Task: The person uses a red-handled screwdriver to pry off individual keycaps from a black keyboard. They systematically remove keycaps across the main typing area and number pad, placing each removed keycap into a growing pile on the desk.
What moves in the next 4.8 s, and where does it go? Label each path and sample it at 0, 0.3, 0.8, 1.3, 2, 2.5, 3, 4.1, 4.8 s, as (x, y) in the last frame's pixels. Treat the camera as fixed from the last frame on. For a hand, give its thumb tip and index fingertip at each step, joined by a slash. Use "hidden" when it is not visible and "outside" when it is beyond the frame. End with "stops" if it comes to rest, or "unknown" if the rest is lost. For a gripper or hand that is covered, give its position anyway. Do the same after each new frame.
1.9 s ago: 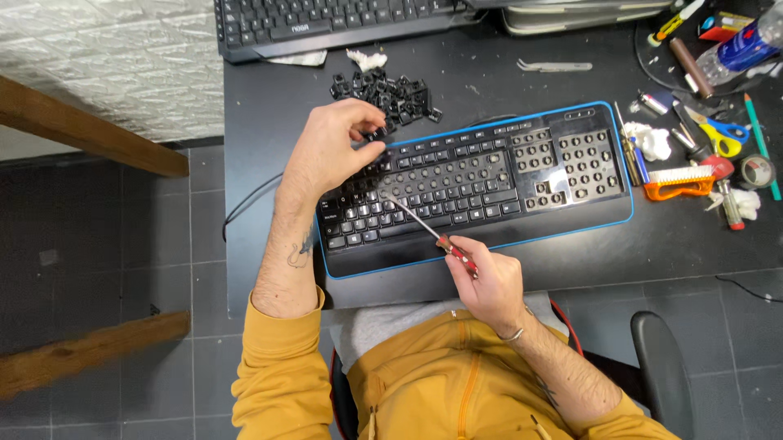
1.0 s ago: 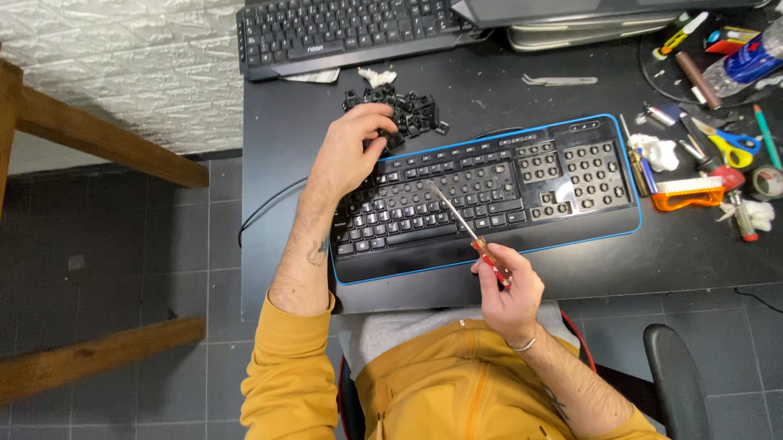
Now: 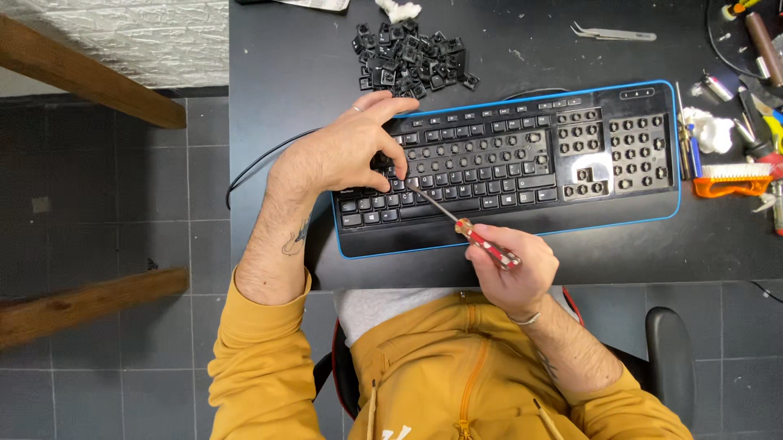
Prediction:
red-handled screwdriver: (460, 224) (454, 222) (446, 214) (445, 210) (443, 211) (443, 204) (447, 209) (440, 210) (432, 223)
small black keycap: (398, 185) (398, 185) (393, 173) (396, 168) (395, 166) (397, 159) (378, 70) hidden hidden
left hand: (388, 192)/(400, 178) (389, 190)/(403, 183) (391, 188)/(404, 182) (389, 181)/(408, 163) (389, 180)/(409, 162) (393, 168)/(410, 161) (366, 73)/(384, 61) (372, 180)/(381, 166) (376, 186)/(392, 177)
right hand: (472, 244)/(478, 229) (465, 241)/(471, 228) (455, 229)/(463, 217) (456, 226)/(460, 212) (456, 229)/(453, 210) (459, 228)/(457, 210) (458, 227)/(455, 211) (461, 235)/(462, 220) (447, 244)/(447, 235)

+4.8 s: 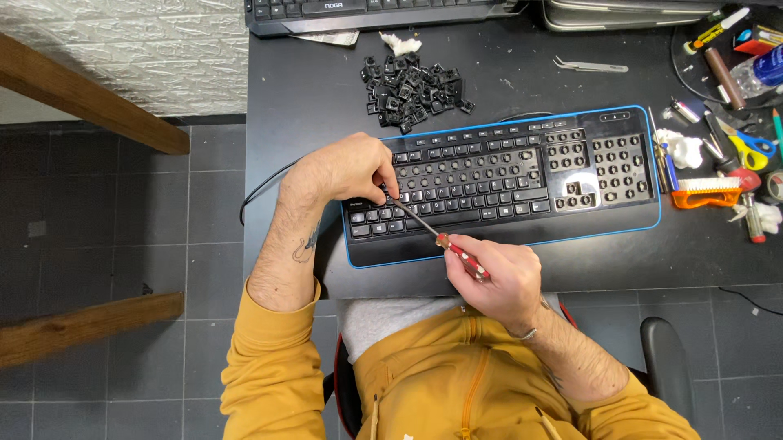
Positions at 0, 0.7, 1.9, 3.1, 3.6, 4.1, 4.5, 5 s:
red-handled screwdriver: (437, 235) (429, 226) (432, 226) (434, 229) (429, 239) (431, 233) (423, 227) (421, 227)
left hand: (382, 203)/(397, 195) (382, 202)/(396, 185) (383, 194)/(386, 174) (388, 126)/(404, 109) (369, 200)/(381, 190) (371, 205)/(384, 188) (375, 202)/(380, 185) (367, 190)/(373, 178)
right hand: (451, 254)/(452, 246) (439, 240)/(435, 231) (450, 248)/(445, 229) (450, 248)/(447, 230) (450, 263)/(451, 251) (446, 252)/(445, 241) (439, 240)/(436, 232) (442, 247)/(436, 233)

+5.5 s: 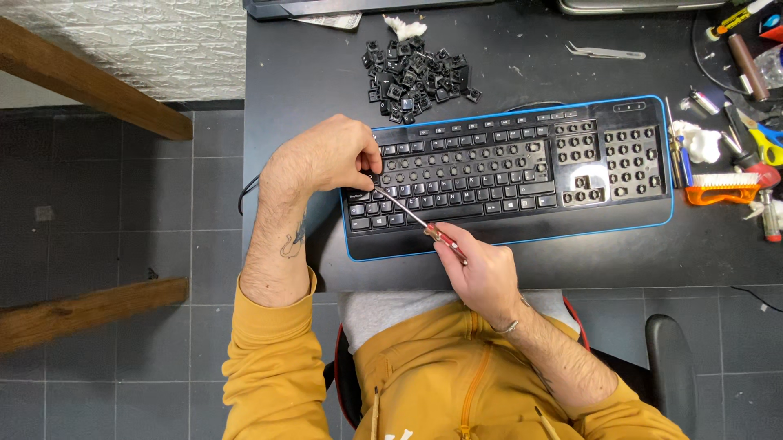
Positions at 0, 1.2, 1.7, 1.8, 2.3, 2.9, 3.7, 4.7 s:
red-handled screwdriver: (422, 224) (424, 223) (424, 222) (426, 223) (422, 236) (413, 221) stops
small black keycap: (371, 176) (395, 114) hidden hidden hidden hidden hidden hidden
left hand: (370, 188)/(374, 173) (386, 114)/(397, 109) (384, 116)/(400, 101) (382, 131)/(393, 116) (355, 198)/(367, 179) (357, 199)/(370, 187) (350, 189)/(359, 173) (350, 188)/(358, 173)
right hand: (442, 244)/(438, 229) (440, 244)/(437, 227) (441, 244)/(438, 227) (442, 245)/(440, 226) (442, 259)/(438, 245) (428, 233)/(423, 222) (423, 244)/(418, 228) (422, 243)/(422, 228)

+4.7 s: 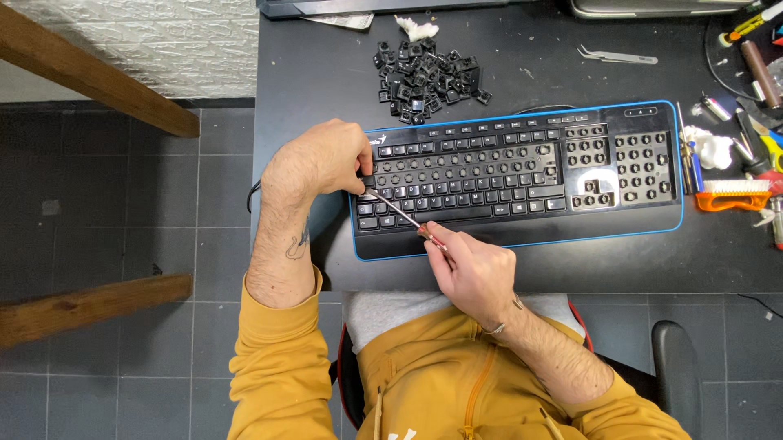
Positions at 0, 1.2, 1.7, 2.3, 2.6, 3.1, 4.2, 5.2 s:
red-handled screwdriver: (415, 224) (631, 186) (651, 184) (649, 187) (649, 187) (648, 186) (680, 187) (636, 208)
wide black keycap: (366, 181) (386, 90) (376, 94) (374, 99) (372, 100) (373, 107) stops
left hand: (358, 189)/(366, 174) (375, 93)/(382, 83) (372, 100)/(375, 92) (367, 108)/(368, 95) (366, 110)/(367, 94) (365, 105)/(366, 87) (539, 156)/(553, 115) (529, 174)/(554, 158)
right hand: (429, 245)/(429, 230) (637, 213)/(650, 199) (650, 210)/(662, 198) (653, 212)/(661, 200) (654, 212)/(661, 200) (653, 212)/(661, 201) (683, 218)/(686, 207) (633, 229)/(647, 211)

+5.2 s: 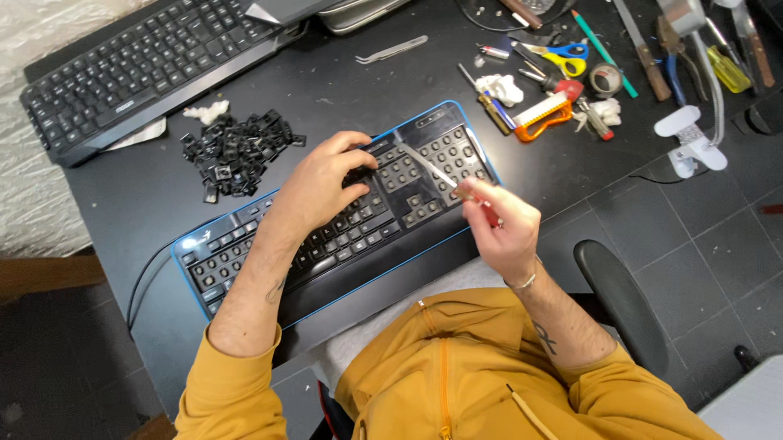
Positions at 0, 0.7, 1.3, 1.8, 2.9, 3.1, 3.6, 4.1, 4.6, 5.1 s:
red-handled screwdriver: (450, 182) (390, 192) (388, 181) (400, 211) (394, 216) (391, 216) (392, 217) (393, 216) (404, 216) (408, 193)
long black keycap: hidden (350, 172) (354, 173) (353, 171) (238, 131) (229, 134) (229, 134) hidden hidden hidden
left hand: (362, 191)/(373, 167) (351, 182)/(361, 168) (354, 182)/(360, 169) (353, 179)/(359, 166) (229, 136)/(240, 127) (221, 142)/(231, 127) (225, 147)/(231, 129) (260, 143)/(270, 128) (341, 188)/(348, 164) (338, 190)/(344, 181)
right hand: (459, 200)/(459, 181) (400, 193)/(402, 197) (387, 183)/(392, 185) (413, 235)/(408, 218) (412, 236)/(404, 220) (411, 235)/(404, 220) (409, 235)/(402, 220) (411, 230)/(406, 219) (420, 228)/(416, 219) (418, 198)/(419, 191)

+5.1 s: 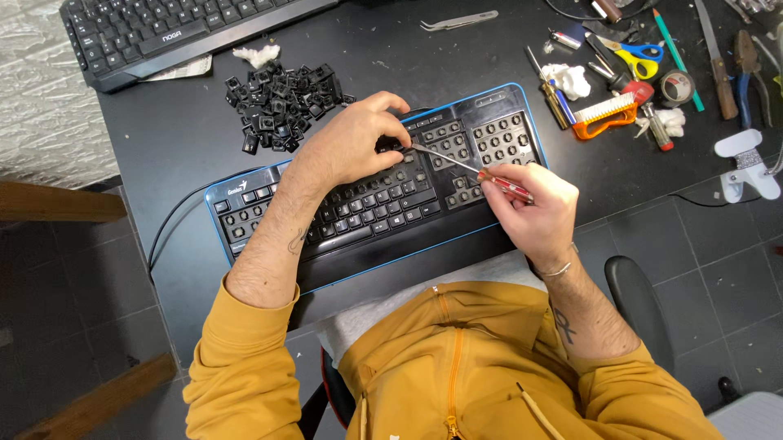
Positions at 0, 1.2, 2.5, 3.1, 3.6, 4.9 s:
red-handled screwdriver: (475, 171) (466, 136) (464, 168) (467, 196) (469, 192) (440, 154)
small black keycap: (401, 147) (396, 145) (398, 147) (297, 88) hidden hidden
left hand: (397, 158)/(406, 149) (399, 156)/(397, 146) (394, 154)/(398, 143) (289, 93)/(303, 79) (339, 120)/(354, 98) (376, 160)/(382, 151)
right hand: (483, 178)/(488, 170) (484, 140)/(479, 127) (475, 177)/(478, 166) (480, 204)/(485, 191) (482, 200)/(491, 185) (448, 157)/(459, 148)

